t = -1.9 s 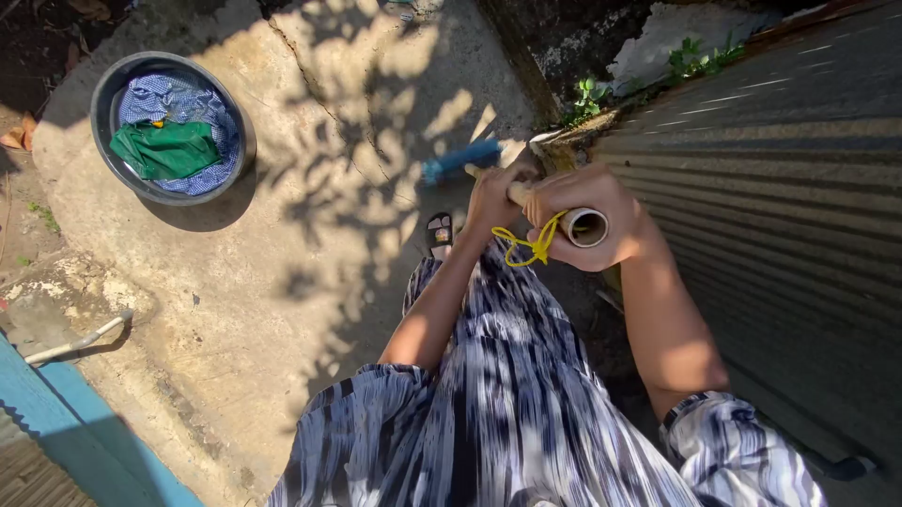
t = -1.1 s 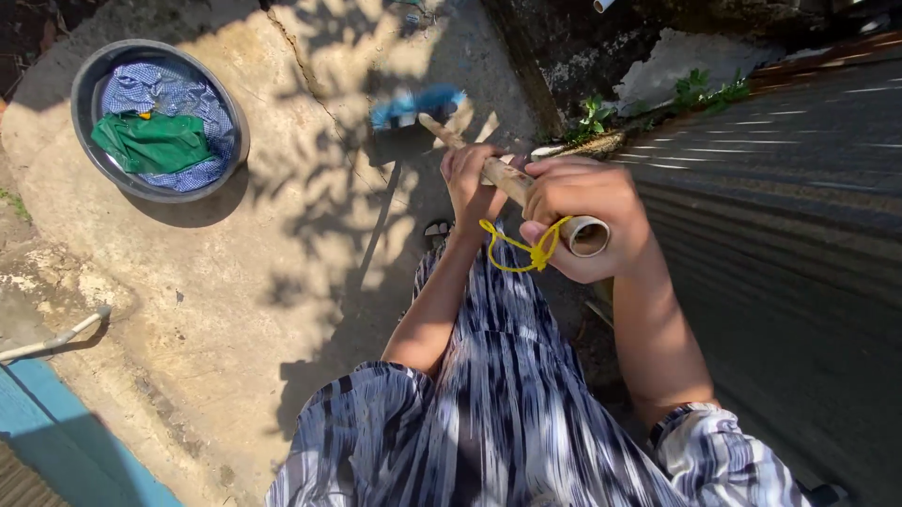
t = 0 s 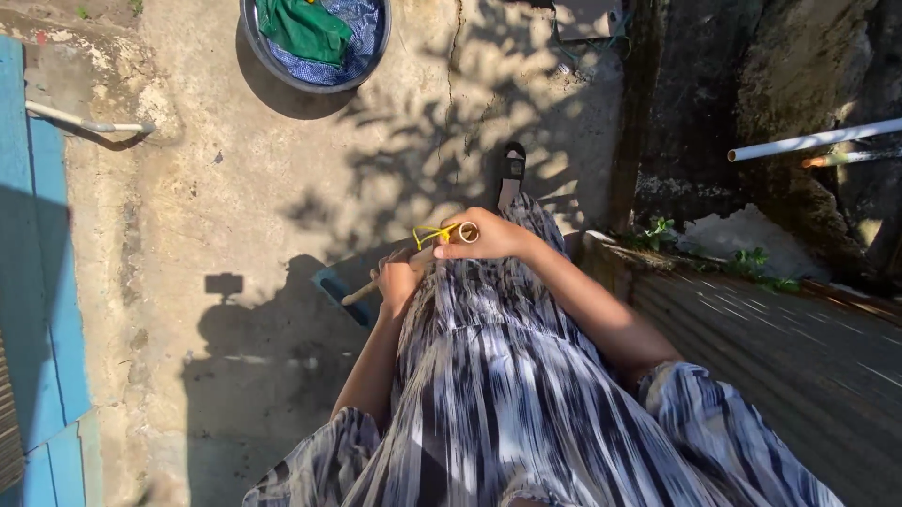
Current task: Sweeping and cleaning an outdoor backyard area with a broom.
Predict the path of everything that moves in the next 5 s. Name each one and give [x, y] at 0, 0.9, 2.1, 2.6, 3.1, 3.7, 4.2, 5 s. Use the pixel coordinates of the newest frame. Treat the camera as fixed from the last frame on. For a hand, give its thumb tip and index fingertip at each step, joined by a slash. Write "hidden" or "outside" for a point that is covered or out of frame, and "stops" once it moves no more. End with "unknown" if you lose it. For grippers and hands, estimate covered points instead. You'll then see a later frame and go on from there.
blue-bristled broom with wooden handle: [419, 261] outside outside [515, 61] [571, 228] [592, 278] [630, 352] [533, 443]
left hand: [422, 261]/[416, 250] [551, 29]/[549, 20] outside [528, 66]/[525, 67] [580, 217]/[564, 212] [581, 271]/[579, 265] [597, 336]/[594, 328] [507, 382]/[511, 381]
right hand: [438, 257]/[442, 250] outside outside [546, 117]/[534, 97] [560, 333]/[578, 334] [588, 335]/[601, 329] [619, 403]/[633, 403] outside

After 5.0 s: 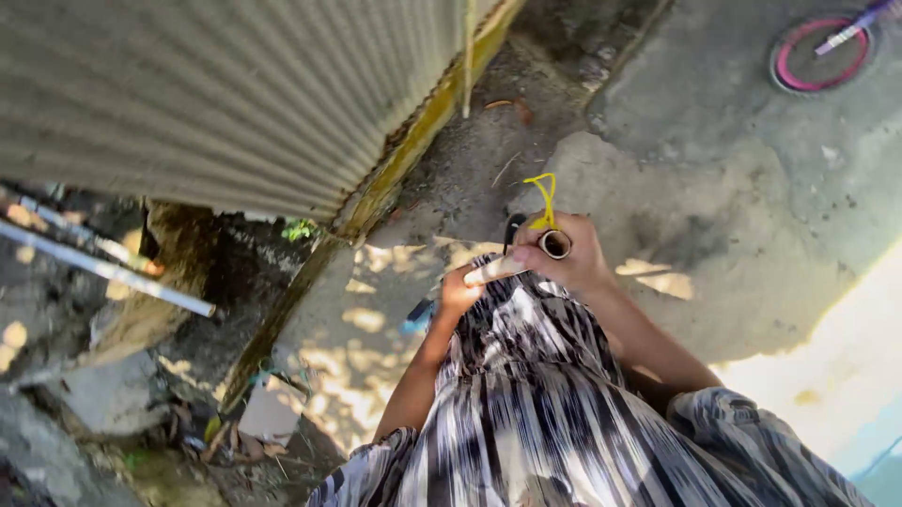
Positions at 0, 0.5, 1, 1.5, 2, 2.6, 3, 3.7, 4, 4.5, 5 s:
blue-bristled broom with wooden handle: [482, 275] [723, 206] outside outside outside outside outside outside outside outside outside
left hand: [482, 278]/[479, 272] [647, 227]/[649, 221] [831, 192]/[837, 184] outside outside outside outside outside outside outside outside
right hand: [519, 254]/[530, 248] outside outside outside outside outside outside outside outside outside outside

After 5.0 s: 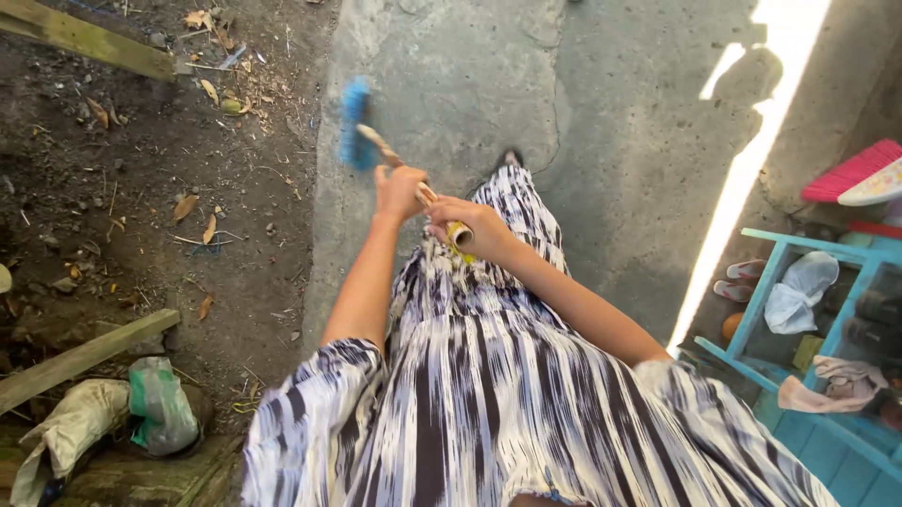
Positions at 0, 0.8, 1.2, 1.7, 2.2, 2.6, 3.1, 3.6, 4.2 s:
blue-bristled broom with wooden handle: [421, 192] outside outside outside outside outside outside outside outside
left hand: [433, 197]/[425, 191] outside outside outside outside outside outside outside outside
right hand: [433, 228]/[434, 220] outside outside outside outside outside outside outside outside

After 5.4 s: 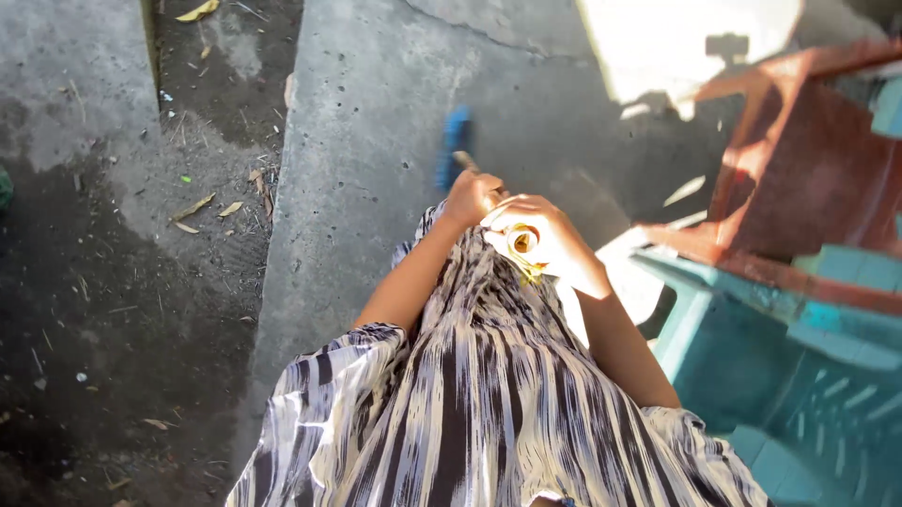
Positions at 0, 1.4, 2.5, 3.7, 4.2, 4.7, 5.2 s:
blue-bristled broom with wooden handle: [479, 180] outside outside outside outside outside outside
left hand: [506, 197]/[500, 197] outside outside outside outside outside outside
right hand: [502, 246]/[494, 230] outside outside outside outside outside outside

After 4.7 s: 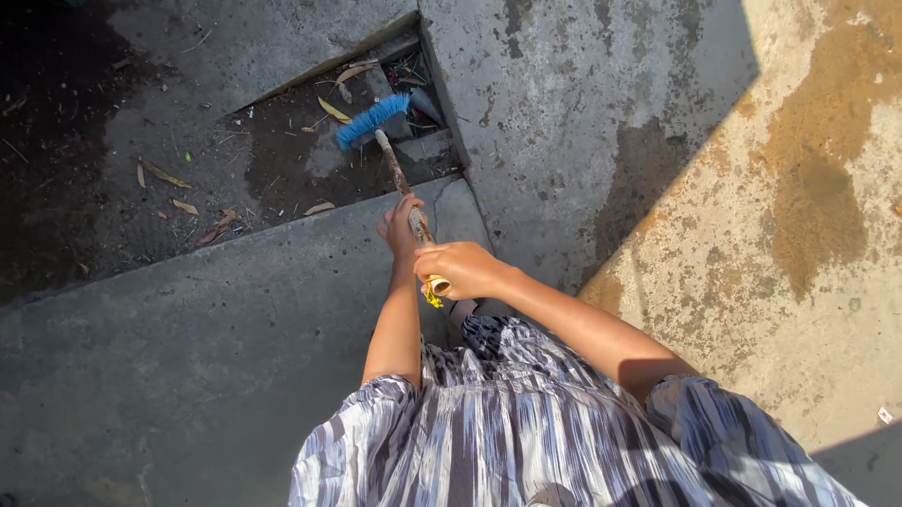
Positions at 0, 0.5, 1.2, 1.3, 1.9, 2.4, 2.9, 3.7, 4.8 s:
blue-bristled broom with wooden handle: [410, 206] [376, 276] [220, 359] [221, 381] [172, 408] outside outside outside outside
left hand: [424, 217]/[422, 206] [402, 251]/[394, 248] [277, 332]/[268, 324] [264, 355]/[253, 347] [222, 369]/[217, 365] [131, 459]/[126, 460] [41, 363]/[34, 364] outside outside
right hand: [434, 289]/[428, 283] [346, 275]/[357, 272] [165, 405]/[177, 388] [166, 393]/[178, 378] [151, 480]/[144, 468] outside outside outside outside

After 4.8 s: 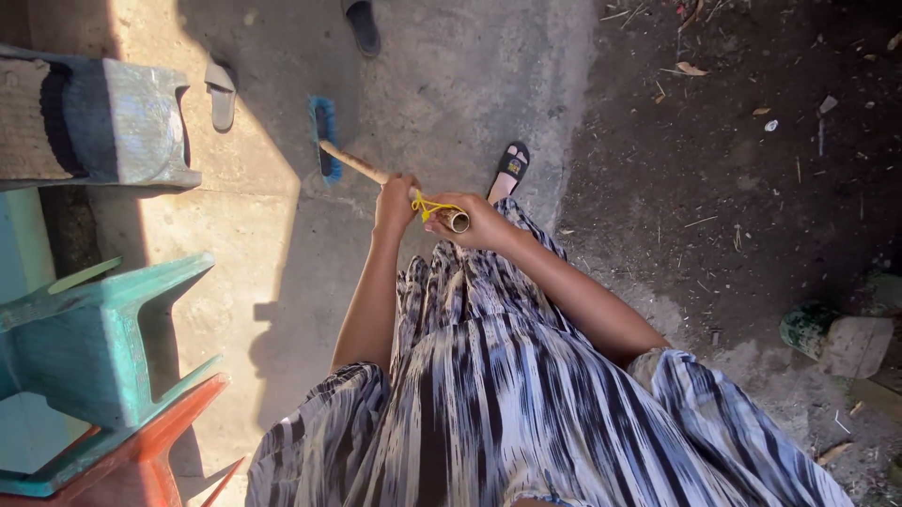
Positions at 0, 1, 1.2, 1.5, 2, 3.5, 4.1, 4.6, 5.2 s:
blue-bristled broom with wooden handle: [399, 186] outside outside outside outside outside outside outside hidden
left hand: [419, 200]/[417, 187] outside outside outside outside outside outside outside outside
right hand: [429, 229]/[423, 198] outside outside outside outside outside unknown

